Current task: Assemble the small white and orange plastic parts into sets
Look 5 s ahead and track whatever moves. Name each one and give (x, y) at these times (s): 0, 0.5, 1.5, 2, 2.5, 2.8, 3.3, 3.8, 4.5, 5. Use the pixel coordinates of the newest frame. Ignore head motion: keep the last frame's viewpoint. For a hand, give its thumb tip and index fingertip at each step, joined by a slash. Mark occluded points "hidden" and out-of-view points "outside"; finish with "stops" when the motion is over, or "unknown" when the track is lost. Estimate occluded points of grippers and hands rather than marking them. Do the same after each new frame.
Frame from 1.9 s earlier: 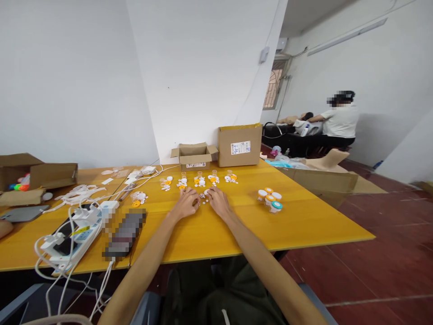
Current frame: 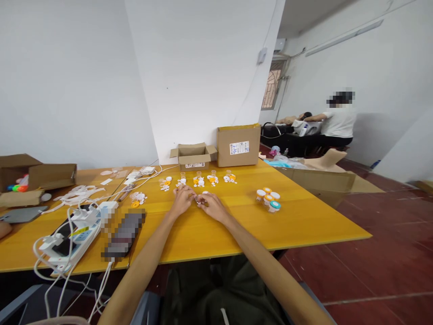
bunch of small white and orange plastic parts: (198, 200) (196, 201) (196, 199) (187, 197) (188, 198) (193, 197) (221, 197) (225, 195) (226, 195) (213, 190)
left hand: (194, 196)/(197, 199) (194, 200)/(197, 204) (190, 186)/(195, 186) (179, 183)/(183, 186) (183, 185)/(185, 191) (191, 188)/(192, 195) (194, 190)/(195, 196) (214, 214)/(213, 198) (227, 205)/(225, 189) (211, 183)/(212, 183)
right hand: (198, 206)/(196, 205) (199, 202)/(197, 204) (188, 207)/(189, 194) (180, 207)/(182, 197) (185, 204)/(186, 203) (192, 205)/(192, 205) (215, 199)/(213, 200) (219, 198)/(219, 198) (222, 198)/(219, 195) (208, 204)/(208, 195)

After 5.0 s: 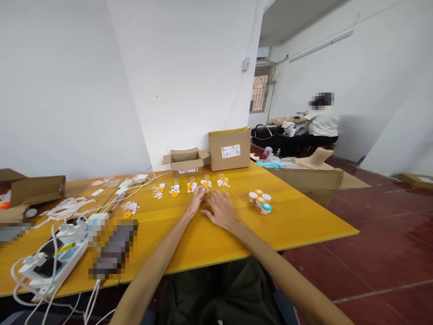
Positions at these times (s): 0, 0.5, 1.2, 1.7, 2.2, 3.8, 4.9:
bunch of small white and orange plastic parts: (207, 196) (220, 194) (227, 196) (231, 199) (237, 198) (237, 192) hidden
left hand: (204, 188)/(206, 188) (197, 189)/(201, 192) (216, 216)/(218, 208) (231, 208)/(230, 195) (232, 210)/(234, 189) (217, 208)/(222, 199) (217, 209)/(222, 201)
right hand: (203, 210)/(202, 201) (215, 203)/(212, 202) (226, 198)/(223, 192) (232, 202)/(233, 191) (232, 201)/(234, 188) (233, 191)/(232, 191) (230, 176)/(229, 176)

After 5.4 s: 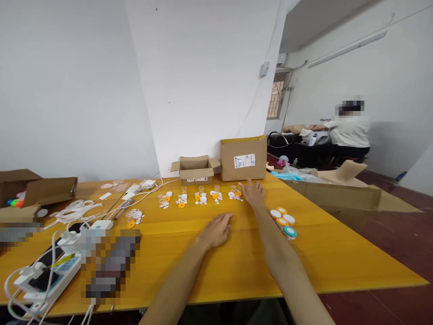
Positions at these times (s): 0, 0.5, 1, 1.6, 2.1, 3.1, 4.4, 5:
round orange and white plastic assembly: (275, 215) (275, 215) (275, 215) (275, 215) (275, 215) hidden (271, 213) (222, 214)
left hand: (227, 227)/(234, 217) (228, 226)/(234, 218) (228, 225)/(235, 219) (228, 225)/(235, 218) (227, 226)/(234, 218) (228, 225)/(234, 217) (228, 225)/(234, 216) (227, 225)/(224, 217)
right hand: (240, 183)/(245, 180) (255, 183)/(257, 186) (258, 208)/(253, 210) (255, 206)/(249, 203) (249, 207)/(242, 197) (249, 200)/(242, 190) (259, 208)/(263, 208) (220, 212)/(221, 213)

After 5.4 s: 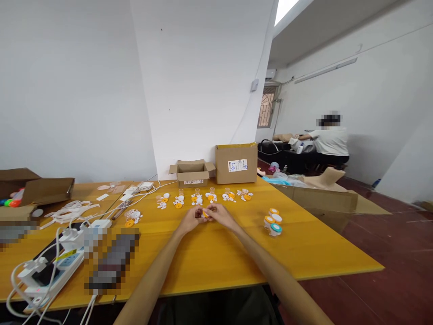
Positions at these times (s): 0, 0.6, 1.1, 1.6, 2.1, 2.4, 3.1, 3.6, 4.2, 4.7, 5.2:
left hand: (210, 220)/(206, 215) (210, 220)/(206, 216) (209, 220)/(206, 215) (209, 217)/(204, 211) (210, 218)/(206, 211) (210, 216)/(207, 210) (204, 206)/(202, 214) stops

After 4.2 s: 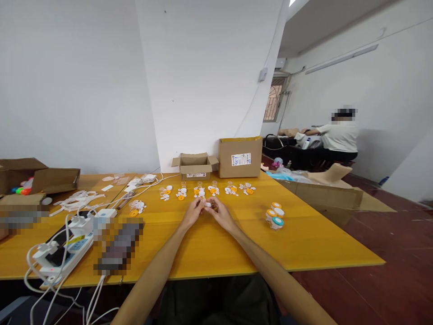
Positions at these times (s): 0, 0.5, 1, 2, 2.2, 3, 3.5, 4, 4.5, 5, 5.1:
left hand: (207, 199)/(206, 206) (207, 199)/(204, 207) (207, 199)/(204, 208) (208, 200)/(205, 207) (208, 200)/(204, 207) (206, 199)/(204, 206) (203, 197)/(201, 201) (206, 203)/(200, 201) (210, 211)/(203, 203) stops
right hand: (204, 207)/(205, 205) (205, 206)/(205, 206) (205, 207)/(206, 206) (203, 212)/(205, 205) (203, 212)/(205, 206) (206, 207)/(206, 204) (212, 204)/(212, 204) (215, 208)/(215, 209) (212, 203)/(213, 200) (207, 209)/(205, 208) (207, 210)/(205, 208)

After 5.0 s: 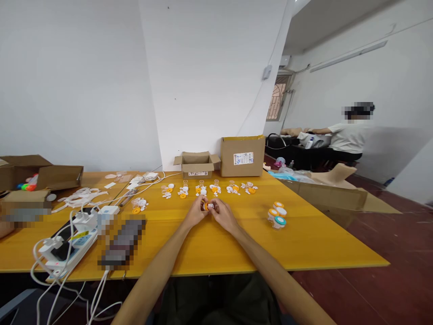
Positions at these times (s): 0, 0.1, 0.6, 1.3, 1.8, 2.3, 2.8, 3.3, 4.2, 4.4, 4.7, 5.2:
left hand: (211, 210)/(208, 204) (210, 210)/(209, 205) (208, 212)/(209, 206) (215, 216)/(208, 209) (215, 218)/(208, 210) (215, 219)/(208, 212) (215, 218)/(208, 211) (215, 214)/(210, 209) (215, 215)/(209, 209) (213, 214)/(208, 208) (208, 213)/(205, 206) (204, 211)/(203, 205)

